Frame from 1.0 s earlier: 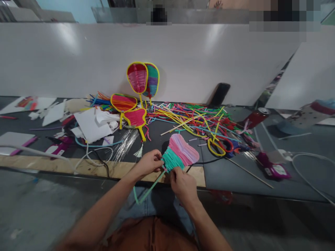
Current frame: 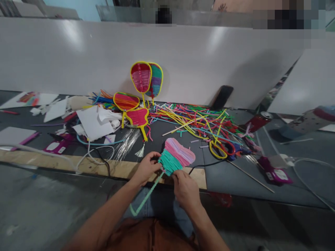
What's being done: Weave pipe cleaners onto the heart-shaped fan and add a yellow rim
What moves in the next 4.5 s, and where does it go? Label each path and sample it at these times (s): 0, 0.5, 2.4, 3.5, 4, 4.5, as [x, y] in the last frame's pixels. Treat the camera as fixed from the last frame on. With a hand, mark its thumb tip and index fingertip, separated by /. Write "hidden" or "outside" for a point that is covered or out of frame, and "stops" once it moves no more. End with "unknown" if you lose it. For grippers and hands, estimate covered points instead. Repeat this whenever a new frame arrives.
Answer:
pink and teal heart-shaped fan: [174, 158] [172, 157] [171, 158] [173, 162] [166, 154] [166, 153]
light blue pipe cleaner: hidden hidden [184, 188] [180, 185] [174, 166] [173, 166]
right hand: [175, 176]/[173, 178] [173, 175]/[171, 175] [154, 178]/[148, 176] [185, 191]/[184, 181] [177, 167]/[174, 165] [173, 167]/[170, 166]

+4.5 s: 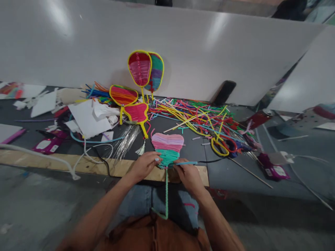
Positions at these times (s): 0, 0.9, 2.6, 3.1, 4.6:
pink and teal heart-shaped fan: [167, 151] [167, 149] [165, 142] stops
light blue pipe cleaner: [175, 164] [172, 162] [165, 154] [171, 155] [166, 160]
right hand: [175, 165]/[172, 164] [173, 163]/[171, 163] [181, 154]/[181, 156] [175, 154]/[176, 150] [176, 159]/[177, 160]

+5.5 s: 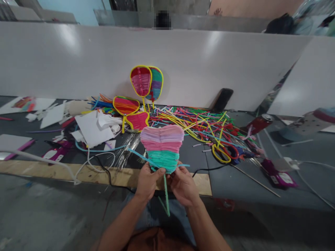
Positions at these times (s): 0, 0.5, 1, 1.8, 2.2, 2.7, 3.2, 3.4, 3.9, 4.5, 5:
pink and teal heart-shaped fan: [163, 150] [165, 150] [172, 147] [171, 147] [170, 147] [169, 147] [169, 146] [166, 147] [168, 145] [164, 146] [159, 147]
light blue pipe cleaner: [163, 172] [158, 168] [158, 164] [159, 168] [159, 170] [159, 171] [162, 169] [163, 170] [176, 165] [172, 166] [169, 163]
left hand: [166, 168]/[161, 161] [167, 167]/[161, 160] [157, 162]/[156, 161] [156, 160]/[156, 160] [153, 160]/[150, 156] [150, 160]/[153, 160] [158, 162]/[157, 164] [158, 162]/[158, 163] [159, 162]/[157, 163] [156, 161]/[153, 162] [154, 160]/[152, 161]
right hand: [176, 167]/[176, 166] [172, 168]/[170, 166] [176, 166]/[176, 165] [175, 167]/[175, 166] [172, 168]/[171, 167] [171, 168]/[170, 166] [173, 166]/[172, 166] [173, 164]/[172, 164] [174, 165]/[172, 163] [178, 163]/[173, 165] [167, 169]/[166, 171]

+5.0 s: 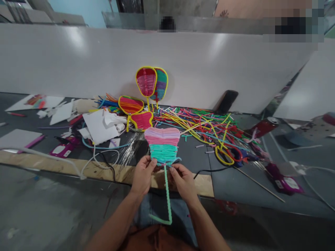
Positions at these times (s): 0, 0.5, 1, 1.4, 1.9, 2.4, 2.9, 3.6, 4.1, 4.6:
pink and teal heart-shaped fan: [163, 146] [164, 146] [163, 146] [163, 145] [163, 150] [164, 169] [165, 180] [165, 182] stops
light blue pipe cleaner: [172, 162] [170, 164] [170, 161] [169, 162] [171, 157] [173, 150] [179, 156] [179, 165] stops
left hand: [158, 158]/[155, 160] [157, 159]/[155, 159] [156, 157]/[155, 159] [156, 157]/[154, 158] [160, 154]/[160, 154] [169, 153]/[171, 147] [170, 155]/[173, 153] [169, 160]/[172, 160] stops
right hand: [170, 168]/[168, 169] [174, 169]/[171, 168] [170, 167]/[168, 164] [170, 169]/[167, 167] [175, 158]/[169, 157] [177, 151]/[176, 155] [183, 157]/[180, 157] [180, 162]/[185, 164] [179, 159]/[179, 163] [181, 160]/[181, 163]

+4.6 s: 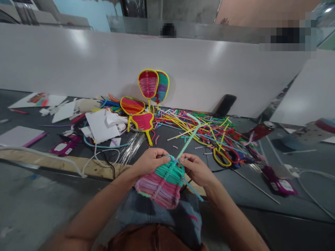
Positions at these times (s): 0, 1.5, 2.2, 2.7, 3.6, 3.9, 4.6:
pink and teal heart-shaped fan: [163, 182] [170, 149] [169, 146] [165, 153] [166, 151] [165, 152] [164, 154]
light blue pipe cleaner: [179, 165] [168, 170] [171, 167] [172, 166] [173, 162] stops
left hand: [171, 159]/[171, 161] [170, 175]/[168, 170] [169, 172]/[167, 168] [163, 166]/[163, 167] [164, 168]/[161, 167] [163, 167]/[161, 166] [158, 173]/[158, 172]
right hand: [180, 159]/[180, 163] [173, 171]/[171, 171] [170, 171]/[169, 175] [169, 174]/[166, 174] [168, 168]/[166, 168] [165, 166]/[163, 166] [161, 171]/[157, 170]

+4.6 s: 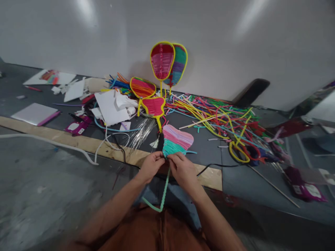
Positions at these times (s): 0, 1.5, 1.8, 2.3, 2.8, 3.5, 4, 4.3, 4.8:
pink and teal heart-shaped fan: [175, 142] [178, 141] [178, 141] [179, 141] [175, 138] [181, 133] [181, 132] [183, 132] [186, 132]
left hand: [168, 161]/[168, 160] [172, 155]/[167, 158] [172, 154]/[168, 158] [173, 158]/[170, 158] [171, 152]/[169, 154] [170, 155]/[167, 158] [168, 157]/[166, 158] [171, 162]/[170, 165] [175, 166]/[178, 165]
right hand: [171, 159]/[167, 157] [175, 161]/[170, 155] [174, 161]/[169, 156] [176, 162]/[169, 158] [176, 163]/[173, 164] [177, 164]/[174, 161] [179, 168]/[174, 162] [179, 166]/[176, 160] [179, 165]/[177, 164]

